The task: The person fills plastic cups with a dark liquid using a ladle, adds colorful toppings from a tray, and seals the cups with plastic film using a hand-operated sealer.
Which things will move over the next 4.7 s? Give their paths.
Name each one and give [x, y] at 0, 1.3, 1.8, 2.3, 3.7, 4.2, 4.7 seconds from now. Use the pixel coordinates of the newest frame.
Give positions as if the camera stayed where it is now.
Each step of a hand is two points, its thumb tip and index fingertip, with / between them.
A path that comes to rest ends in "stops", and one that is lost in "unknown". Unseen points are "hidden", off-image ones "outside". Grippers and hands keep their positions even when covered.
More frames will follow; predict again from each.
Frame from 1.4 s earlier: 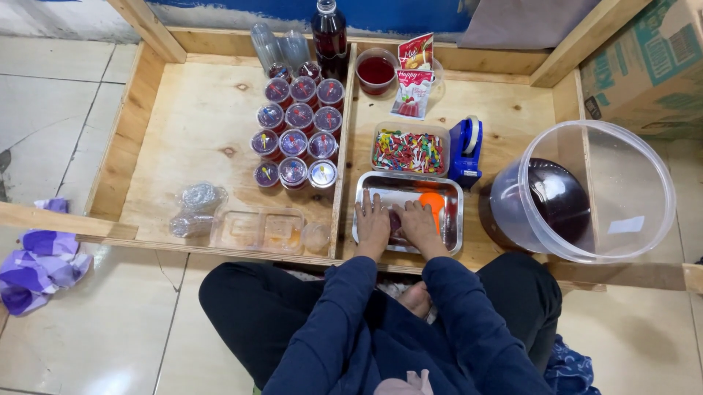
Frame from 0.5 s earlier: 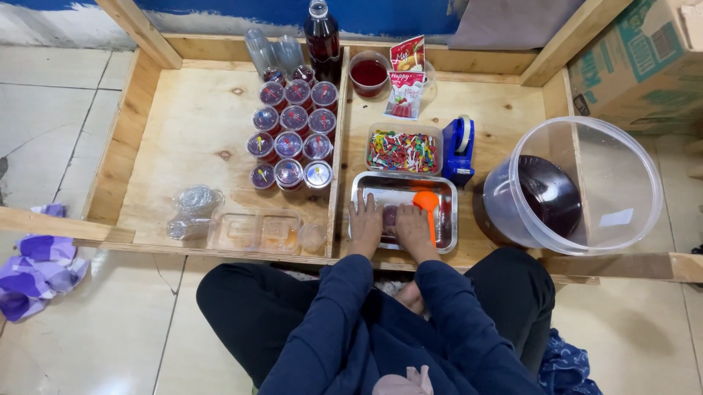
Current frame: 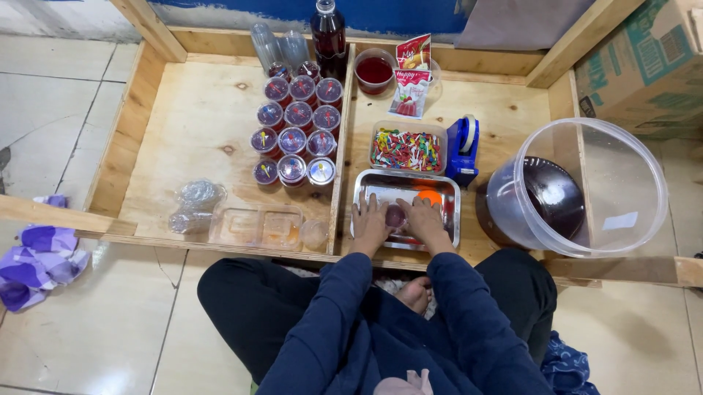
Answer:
left hand: [392, 229]/[387, 203] [382, 219]/[389, 200] [384, 218]/[388, 202] [384, 210]/[390, 201] [385, 208]/[388, 203] [379, 214]/[383, 206] [381, 216]/[382, 206]

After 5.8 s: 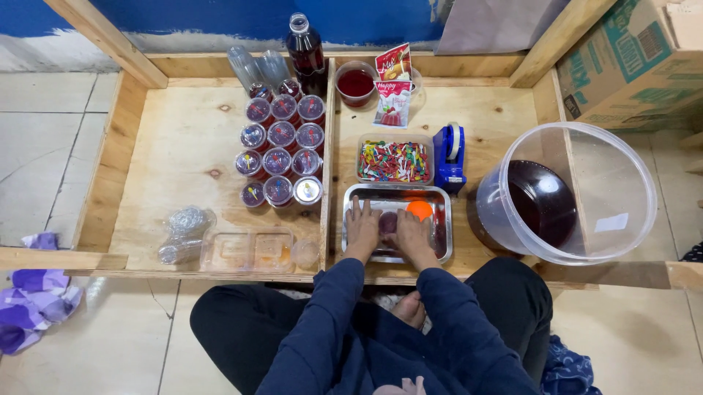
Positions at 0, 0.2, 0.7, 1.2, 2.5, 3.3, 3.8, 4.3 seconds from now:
left hand: [376, 223]/[381, 214] [383, 236]/[379, 214] [378, 229]/[381, 215] [378, 224]/[383, 208] [388, 178]/[392, 167] [384, 210]/[391, 203] [378, 230]/[387, 221] [380, 229]/[389, 219]
right hand: [391, 235]/[399, 212] [392, 236]/[391, 207] [392, 239]/[387, 209] [390, 235]/[390, 204] [398, 174]/[400, 171] [395, 217]/[397, 207] [391, 223]/[393, 219] [394, 221]/[396, 218]

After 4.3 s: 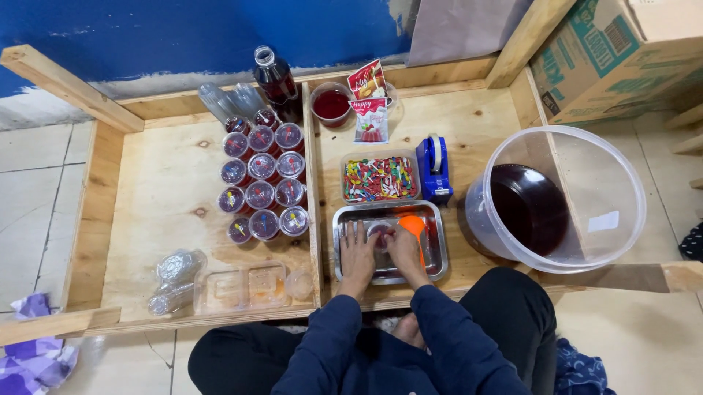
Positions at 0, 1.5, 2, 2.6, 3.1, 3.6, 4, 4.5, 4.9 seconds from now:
strip of clear tape: hidden hidden [429, 204] [403, 216] [383, 257] [384, 261] [389, 256] [388, 245] [385, 243]
left hand: [371, 247]/[378, 235] [419, 208]/[432, 193] [418, 212]/[426, 196] [386, 229]/[389, 217] [381, 263]/[376, 256] [382, 260]/[380, 261] [385, 254]/[384, 255] [380, 246]/[379, 249] [380, 244]/[376, 248]
right hand: [384, 236]/[386, 232] [445, 193]/[445, 195] [442, 200]/[444, 203] [421, 216]/[422, 215] [387, 259]/[390, 258] [389, 264]/[390, 259] [392, 253]/[394, 250] [392, 244]/[396, 243] [388, 244]/[395, 241]

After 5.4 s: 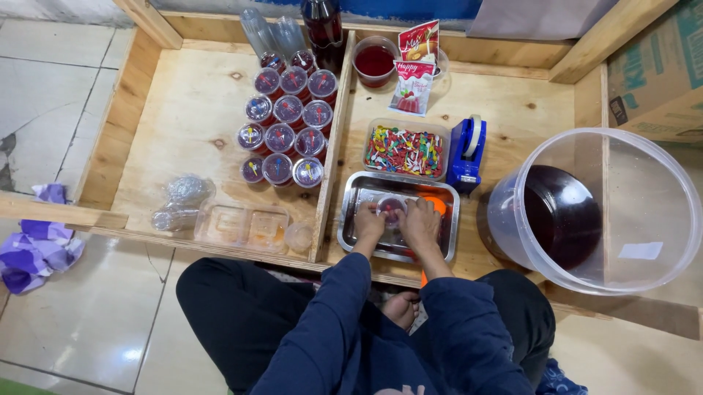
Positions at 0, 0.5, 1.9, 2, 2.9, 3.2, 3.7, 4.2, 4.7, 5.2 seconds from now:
lidded cup of dark red liquid: [391, 213] [389, 219] [315, 212] [296, 207] [233, 169] [242, 166] stops
clear open plastic cup: [299, 236] [299, 236] [299, 236] [299, 236] [299, 236] [299, 236] [299, 236] [299, 236] [299, 242] [317, 231]
tiny red plastic spoon: [391, 212] [389, 218] [309, 213] [290, 208] [227, 169] [238, 165] stops
left hand: [386, 212]/[377, 208] [385, 223]/[376, 218] [310, 214]/[305, 208] [294, 212]/[288, 206] [245, 177]/[238, 175] [253, 173]/[246, 172] [256, 171]/[250, 168] [245, 185]/[240, 178] [289, 244]/[293, 234] [291, 232]/[283, 220]
right hand: [397, 213]/[407, 203] [397, 216]/[403, 213] [331, 208]/[336, 202] [314, 204]/[317, 199] [258, 197]/[238, 182] [263, 190]/[247, 178] [271, 186]/[250, 172] [288, 198]/[277, 180] [308, 246]/[299, 225] [315, 241]/[330, 215]

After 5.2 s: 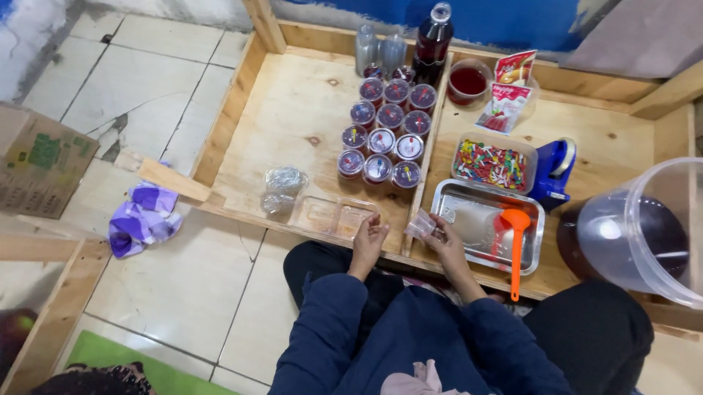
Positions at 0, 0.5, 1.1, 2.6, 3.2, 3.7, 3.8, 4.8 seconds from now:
clear open plastic cup: [421, 226] [484, 244] [500, 243] [578, 252] [574, 255] [566, 254] [568, 257] [563, 260]
orange plastic ladle: [517, 238] [517, 238] [516, 236] [619, 227] [604, 225] hidden hidden hidden
left hand: [387, 227]/[377, 215] [493, 252]/[472, 229] [503, 257]/[478, 221] [561, 271]/[559, 227] [559, 276]/[553, 232] [552, 274]/[544, 232] [555, 277]/[547, 234] [551, 281]/[544, 239]
right hand: [422, 234]/[432, 213] [485, 256]/[499, 237] [504, 272]/[515, 260] [639, 244]/[632, 240] [627, 231]/[622, 229] [650, 239]/[644, 242] [642, 243]/[635, 246] [640, 244]/[632, 247]

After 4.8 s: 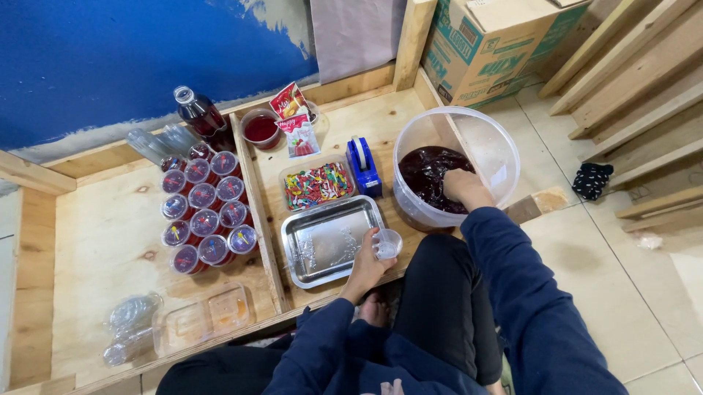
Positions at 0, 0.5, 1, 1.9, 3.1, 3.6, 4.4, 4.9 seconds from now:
clear open plastic cup: [386, 244] [383, 244] [383, 244] [379, 246] [377, 246] [381, 240] [370, 224] [369, 223]
orange plastic ladle: hidden [446, 202] [436, 172] [433, 165] [447, 170] [456, 176] [406, 210] [395, 226]
left hand: [398, 260]/[378, 228] [395, 261]/[375, 228] [394, 261]/[375, 229] [389, 261]/[371, 230] [388, 261]/[368, 229] [393, 256]/[371, 223] [384, 238]/[360, 204] [383, 238]/[358, 205]
right hand: [452, 186]/[451, 190] [460, 191]/[460, 192] [451, 178]/[450, 182] [448, 168]/[447, 174] [483, 150]/[476, 158] [519, 159]/[502, 167] [460, 202]/[449, 208] [435, 253]/[426, 243]

